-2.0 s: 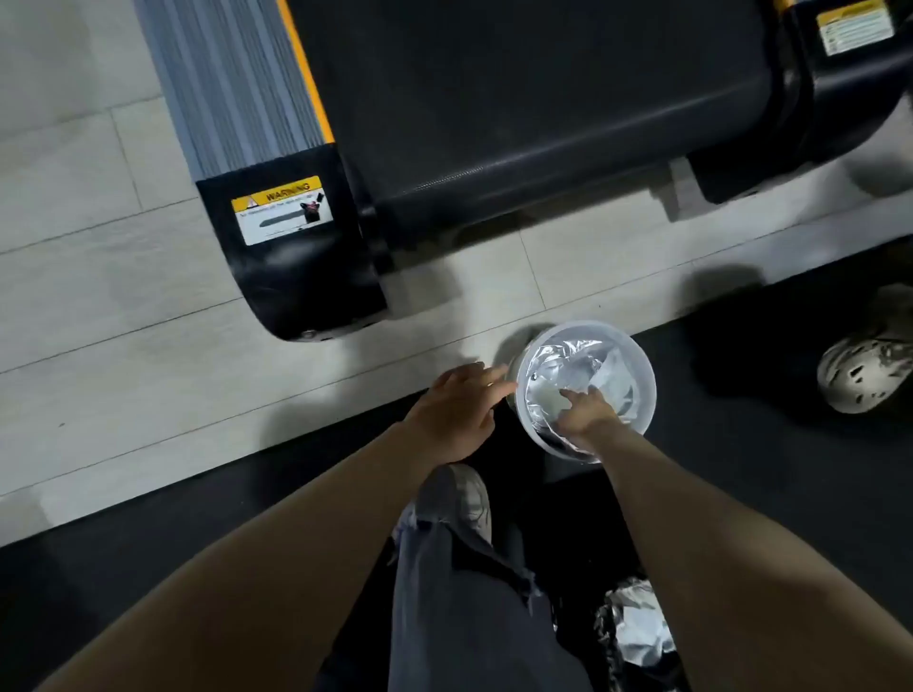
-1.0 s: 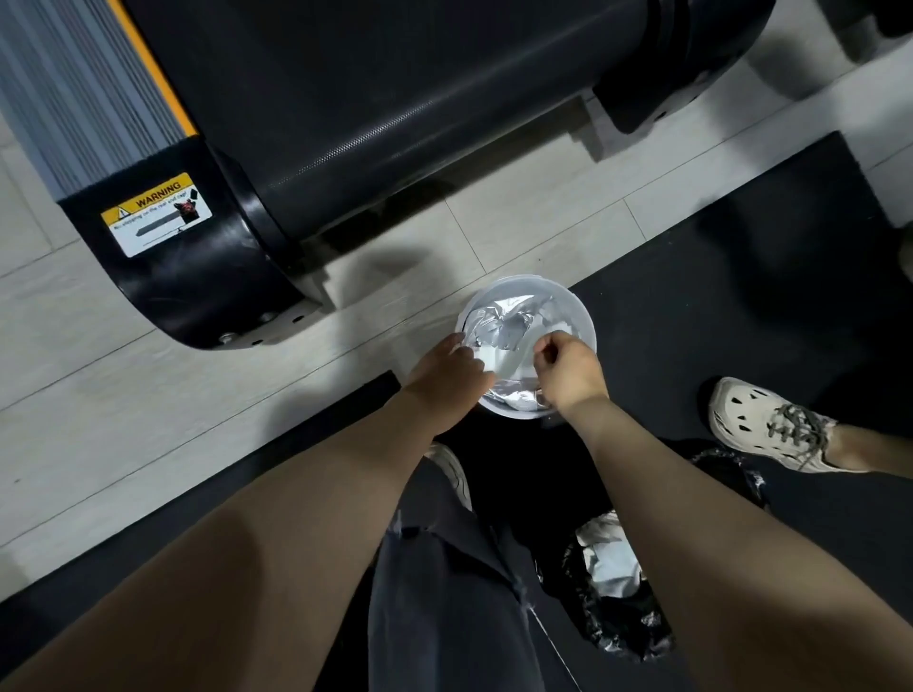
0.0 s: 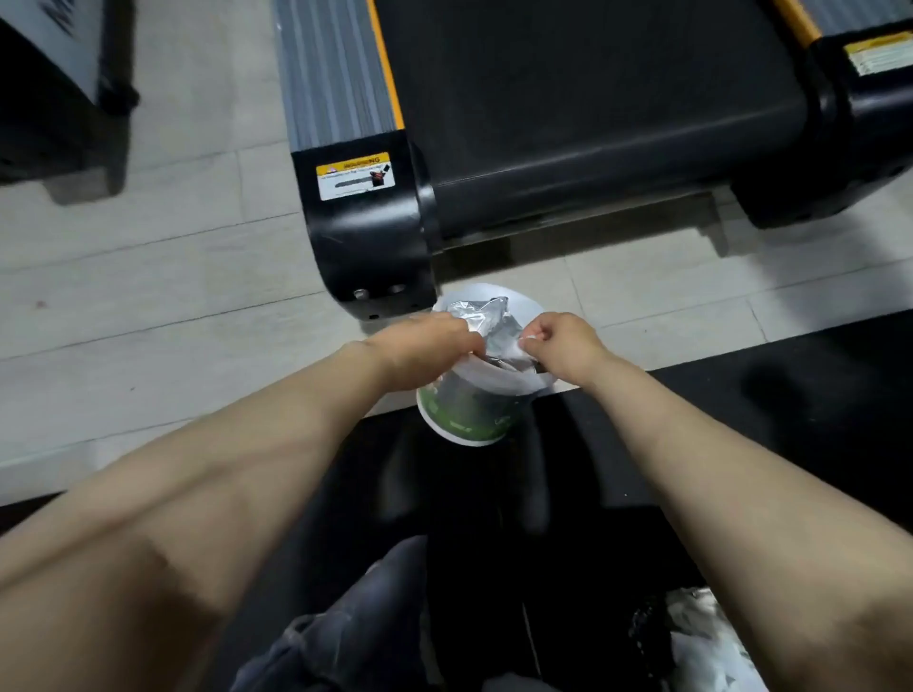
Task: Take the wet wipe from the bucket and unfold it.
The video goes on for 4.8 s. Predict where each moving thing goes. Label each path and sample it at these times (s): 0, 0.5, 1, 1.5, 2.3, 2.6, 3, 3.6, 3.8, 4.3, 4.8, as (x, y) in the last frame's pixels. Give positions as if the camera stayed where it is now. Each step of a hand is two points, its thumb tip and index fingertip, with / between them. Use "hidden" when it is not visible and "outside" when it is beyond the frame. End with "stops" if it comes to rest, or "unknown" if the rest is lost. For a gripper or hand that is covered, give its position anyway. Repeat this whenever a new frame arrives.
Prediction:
white plastic wipe bucket with green label: (482, 368) (359, 417) (231, 478) (148, 592) (144, 636) (137, 641) (132, 650) (135, 664) (136, 651) (124, 627) (151, 603)
white wet wipe: (508, 344) (351, 390) (182, 465) (158, 524) (153, 575) (152, 566) (165, 514) (153, 527) (185, 508) (194, 534) (216, 482)
left hand: (462, 356)/(474, 360) (316, 428)/(315, 429) (151, 502)/(162, 494) (123, 600)/(117, 591) (127, 569)/(129, 583) (114, 565)/(112, 588) (82, 569)/(86, 593) (120, 553)/(133, 553) (156, 630)/(164, 606) (95, 676)/(135, 626) (166, 574)/(177, 574)
right hand: (527, 343)/(524, 343) (363, 374)/(372, 380) (193, 446)/(214, 436) (174, 494)/(185, 494) (157, 555)/(140, 546) (150, 530)/(159, 534) (239, 443)/(239, 443) (169, 520)/(185, 542) (197, 505)/(208, 537) (202, 523)/(217, 545) (233, 478)/(227, 479)

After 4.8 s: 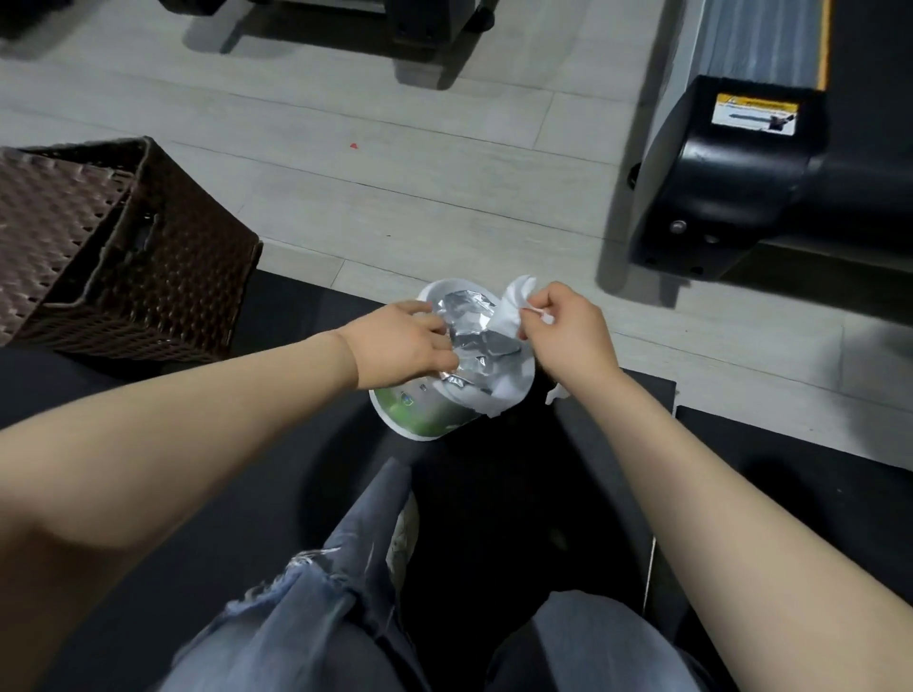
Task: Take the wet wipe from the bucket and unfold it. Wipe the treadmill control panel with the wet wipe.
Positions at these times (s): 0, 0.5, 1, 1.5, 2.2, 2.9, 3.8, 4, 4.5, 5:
white plastic wipe bucket with green label: (454, 360) (734, 343) (821, 334) hidden hidden hidden hidden hidden hidden hidden
white wet wipe: (515, 307) (732, 311) (713, 250) hidden hidden hidden hidden hidden outside outside
left hand: (431, 359)/(432, 366) (634, 375)/(637, 382) (608, 258)/(624, 269) unknown
right hand: (528, 311)/(527, 308) (737, 309)/(744, 316) (732, 250)/(732, 275) unknown

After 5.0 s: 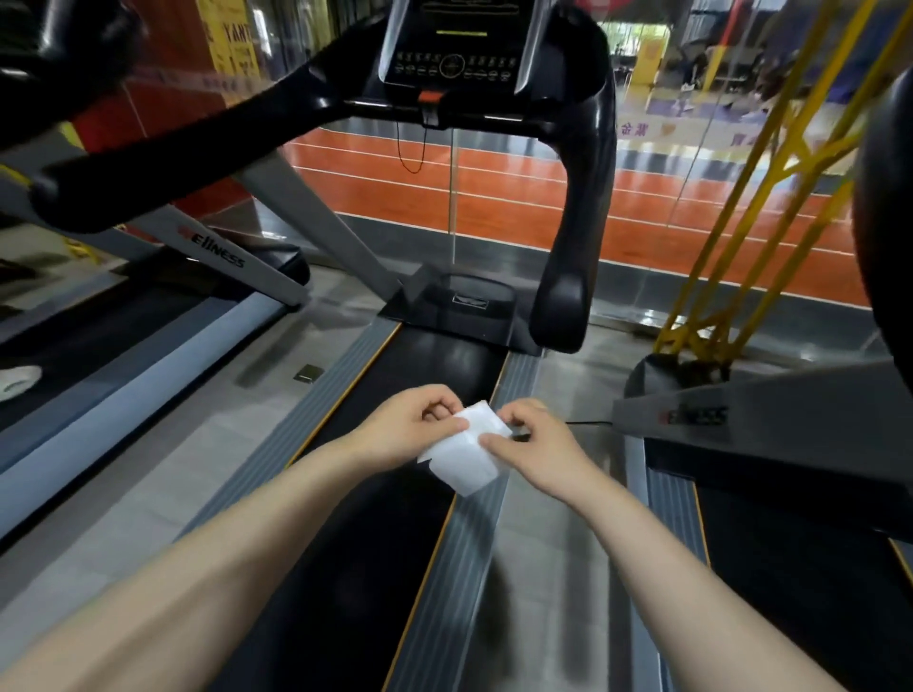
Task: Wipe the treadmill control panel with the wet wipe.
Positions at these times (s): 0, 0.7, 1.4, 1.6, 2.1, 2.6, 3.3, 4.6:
white wet wipe: (468, 448) (463, 210) (497, 63) (475, 59) (446, 44) outside outside outside
left hand: (462, 423)/(458, 426) (400, 214)/(404, 199) (406, 63)/(421, 68) (394, 52)/(405, 53) (386, 38)/(392, 34) (398, 13)/(397, 13) outside outside
right hand: (482, 435)/(492, 432) (472, 190)/(474, 200) (493, 48)/(504, 57) (474, 52)/(488, 53) (444, 34)/(442, 41) outside outside (410, 8)/(414, 1)

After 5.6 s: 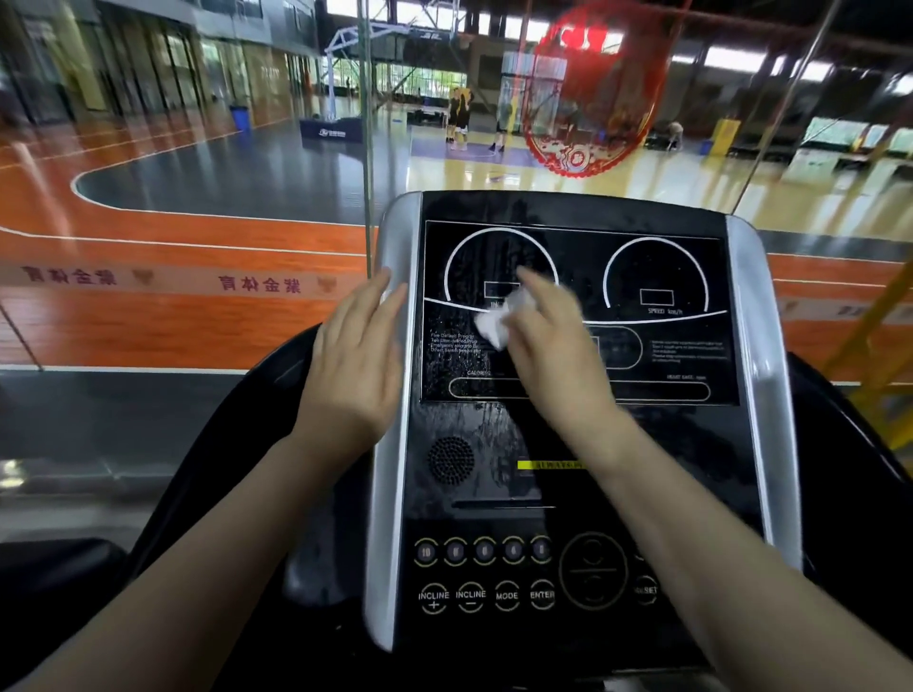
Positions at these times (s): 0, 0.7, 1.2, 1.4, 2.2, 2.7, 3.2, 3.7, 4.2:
white wet wipe: (501, 321) (549, 227) (534, 292) (533, 301) (592, 429) (626, 436) (653, 465) (681, 463) (710, 488)
left hand: (387, 345)/(395, 290) (415, 350)/(438, 307) (429, 366)/(455, 331) (426, 364)/(455, 330) (504, 359)/(515, 316) (498, 365)/(513, 323) (498, 360)/(511, 322) (545, 363)/(554, 318) (597, 369)/(584, 316)
right hand: (518, 335)/(516, 321) (554, 225)/(566, 242) (529, 293)/(555, 302) (550, 309)/(559, 312) (609, 419)/(616, 426) (631, 434)/(659, 434) (658, 459)/(683, 457) (695, 462)/(702, 463) (716, 490)/(732, 479)

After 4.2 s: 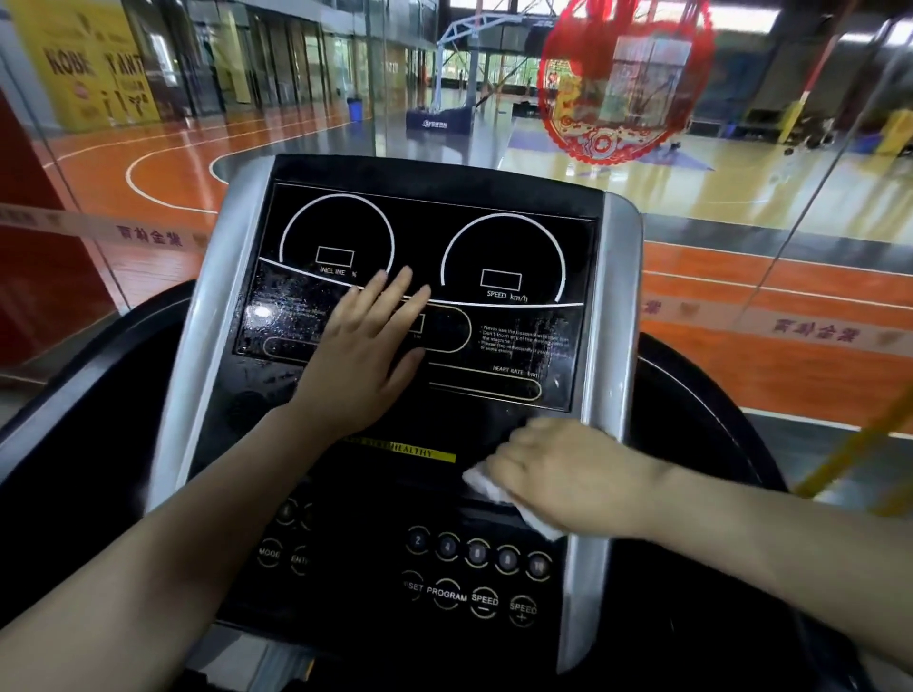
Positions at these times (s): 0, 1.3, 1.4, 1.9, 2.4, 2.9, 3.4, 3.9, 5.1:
white wet wipe: (502, 494) (590, 263) (586, 246) (588, 317) (571, 376) (617, 198) (398, 149) (584, 201) (171, 278)
left hand: (417, 347)/(421, 292) (406, 349)/(416, 294) (404, 347)/(414, 294) (408, 350)/(418, 297) (404, 354)/(416, 303) (403, 355)/(415, 306) (327, 331)/(349, 283) (220, 307)/(226, 252) (121, 316)/(137, 295)
right hand: (520, 500)/(518, 488) (640, 232)/(627, 217) (631, 221)/(623, 193) (610, 332)/(613, 294) (600, 365)/(605, 374) (643, 175)/(648, 181) (422, 201)/(407, 163) (572, 260)/(592, 214) (189, 304)/(192, 289)

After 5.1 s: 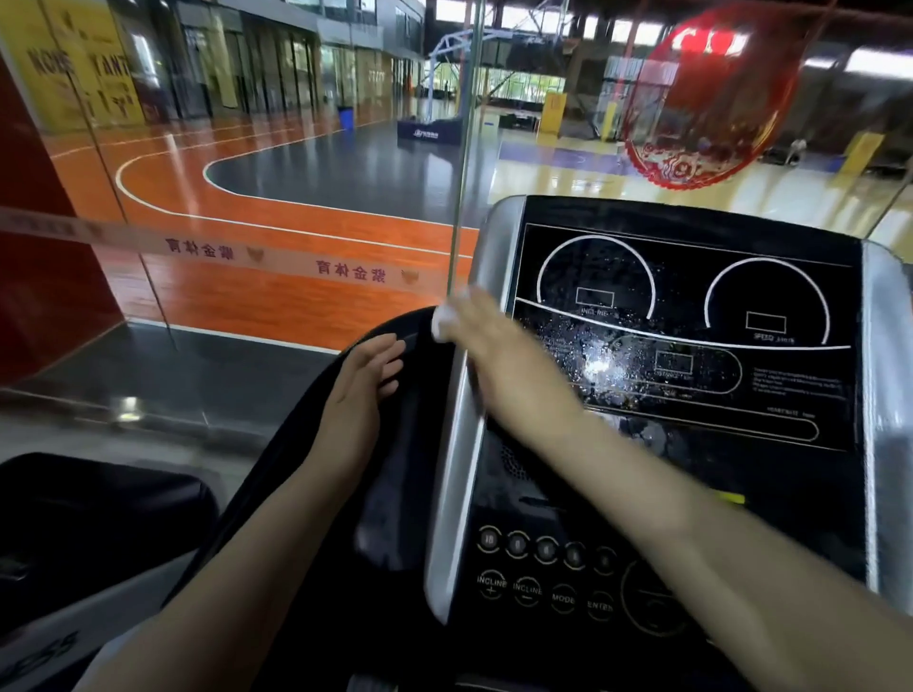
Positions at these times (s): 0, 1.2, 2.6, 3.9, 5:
white wet wipe: (447, 320) hidden (506, 643) (703, 555) (905, 503)
left hand: (380, 357)/(398, 336) (333, 444)/(365, 432) (532, 523)/(546, 469) (651, 564)/(645, 496) (731, 496)/(714, 440)
right hand: (483, 349)/(452, 329) (424, 456)/(428, 450) (535, 662)/(514, 640) (742, 589)/(729, 580) (904, 557)/(905, 495)

